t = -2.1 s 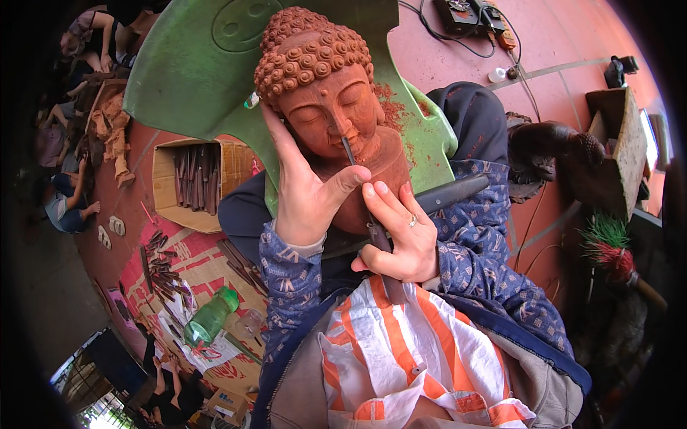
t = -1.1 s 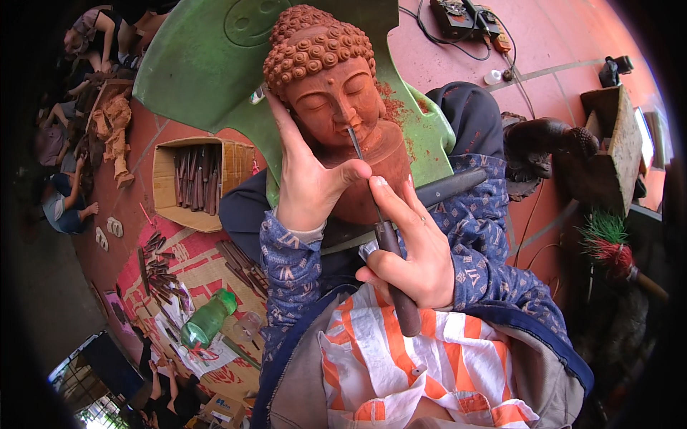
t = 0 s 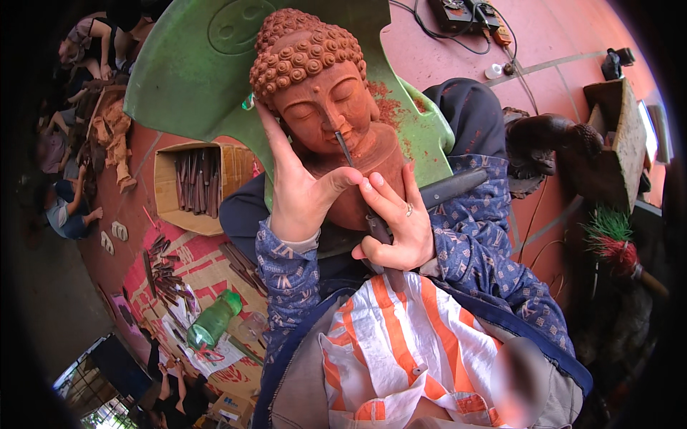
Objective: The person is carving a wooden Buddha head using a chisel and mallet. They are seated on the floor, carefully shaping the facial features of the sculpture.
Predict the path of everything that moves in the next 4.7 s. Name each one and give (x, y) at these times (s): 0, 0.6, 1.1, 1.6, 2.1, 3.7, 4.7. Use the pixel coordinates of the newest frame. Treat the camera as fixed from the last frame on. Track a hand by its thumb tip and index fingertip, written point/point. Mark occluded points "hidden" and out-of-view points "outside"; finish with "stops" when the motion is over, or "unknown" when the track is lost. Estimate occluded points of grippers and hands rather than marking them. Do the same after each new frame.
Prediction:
narrow chisel with dark wooden handle: (374, 220) (381, 226) (377, 235) (375, 236) (371, 221) (382, 227) (366, 215)
left hand: (360, 183)/(263, 100) (365, 182)/(262, 99) (361, 182)/(262, 99) (355, 181)/(264, 101) (361, 171)/(263, 101) (364, 171)/(264, 98) (364, 155)/(261, 95)
right hand: (351, 253)/(376, 243) (364, 276)/(380, 256) (349, 291)/(380, 266) (348, 287)/(379, 267) (349, 256)/(379, 248) (365, 273)/(382, 251) (354, 240)/(371, 234)

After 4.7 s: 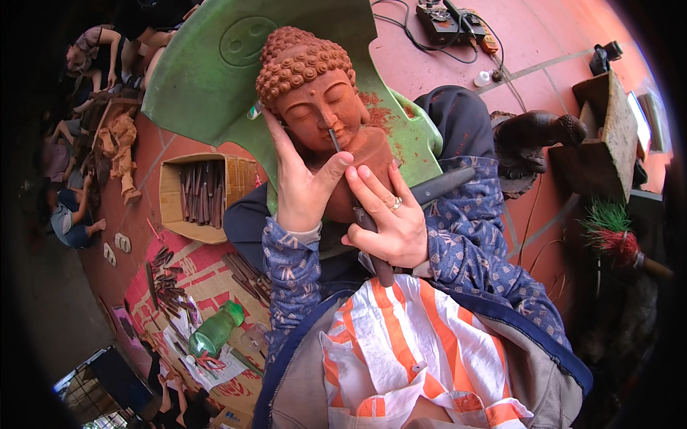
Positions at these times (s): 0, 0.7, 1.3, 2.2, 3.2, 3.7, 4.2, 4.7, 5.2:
narrow chisel with dark wooden handle: (362, 214) (370, 219) (366, 213) (375, 221) (375, 218) (368, 219) (367, 213) (360, 228) (360, 223)
left hand: (357, 154)/(264, 106) (353, 166)/(266, 108) (356, 158)/(263, 107) (352, 168)/(265, 109) (355, 170)/(265, 108) (353, 164)/(263, 109) (351, 167)/(264, 108) (348, 171)/(265, 107) (346, 165)/(267, 107)
right hand: (352, 239)/(367, 232) (361, 255)/(370, 239) (363, 239)/(369, 230) (364, 261)/(378, 243) (364, 257)/(377, 241) (356, 256)/(373, 242) (352, 245)/(366, 234) (346, 267)/(364, 252) (349, 258)/(363, 244)

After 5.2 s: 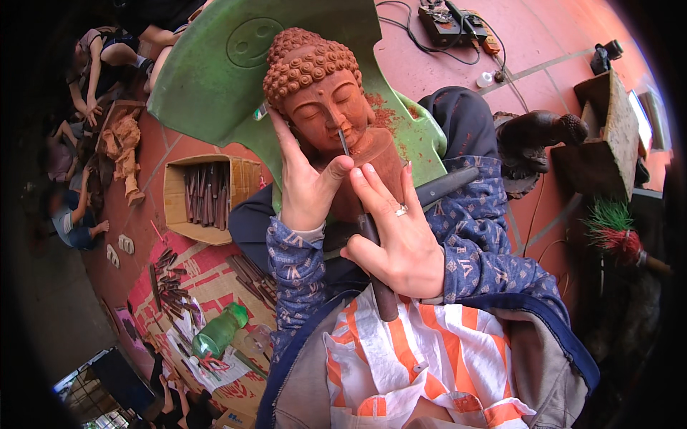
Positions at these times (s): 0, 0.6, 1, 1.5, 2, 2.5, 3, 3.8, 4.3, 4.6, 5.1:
narrow chisel with dark wooden handle: (366, 223) (382, 210) (393, 230) (286, 235) (257, 332) (259, 284) (256, 275) (249, 278) stops
left hand: (353, 165)/(272, 109) (353, 170)/(271, 109) (344, 206)/(284, 150) (260, 260)/(256, 257) (268, 310)/(265, 309) (285, 286)/(282, 285) (282, 278)/(278, 279) (286, 287)/(282, 290) (305, 316)/(303, 318) (291, 310)/(288, 313) (277, 298)/(272, 294)
right hand: (355, 259)/(369, 244) (382, 232)/(385, 225) (397, 276)/(394, 245) (392, 283)/(371, 227) (502, 99)/(484, 92) (482, 88)/(465, 81) (477, 90)/(461, 82) (509, 61)/(502, 62) (495, 66)/(487, 63) (494, 69)/(485, 69) (492, 71)/(484, 71)

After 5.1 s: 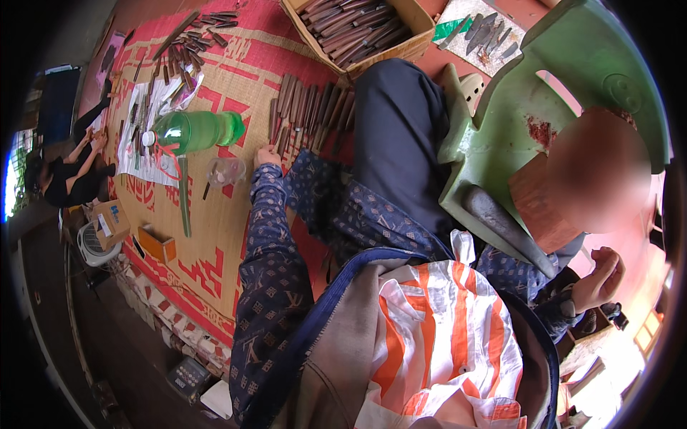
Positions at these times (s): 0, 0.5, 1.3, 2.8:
left hand: (273, 152)/(272, 144) (274, 148)/(271, 143) (268, 156)/(262, 154) (315, 137)/(309, 135)
right hand: (615, 258)/(611, 250) (613, 256)/(608, 248) (609, 258)/(604, 250) (625, 245)/(620, 236)

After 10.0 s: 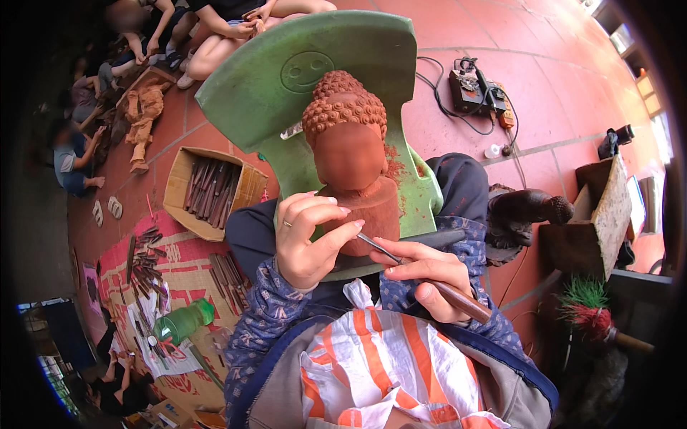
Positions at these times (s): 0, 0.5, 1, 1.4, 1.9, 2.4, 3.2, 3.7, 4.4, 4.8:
wide flat chisel with brown handle: (424, 278) (398, 252) (395, 250) (395, 250) (396, 253) (397, 252) (404, 248) (393, 253) stops
left hand: (351, 233)/(353, 223) (384, 218)/(294, 136) unknown
right hand: (422, 293)/(388, 271) (373, 268)/(384, 261) (372, 264)/(384, 262) (370, 265)/(383, 262) (369, 264)/(383, 259) (369, 266)/(390, 262) (381, 261)/(393, 260) (365, 271)/(384, 265) (358, 269)/(382, 264) (357, 271)/(383, 263)

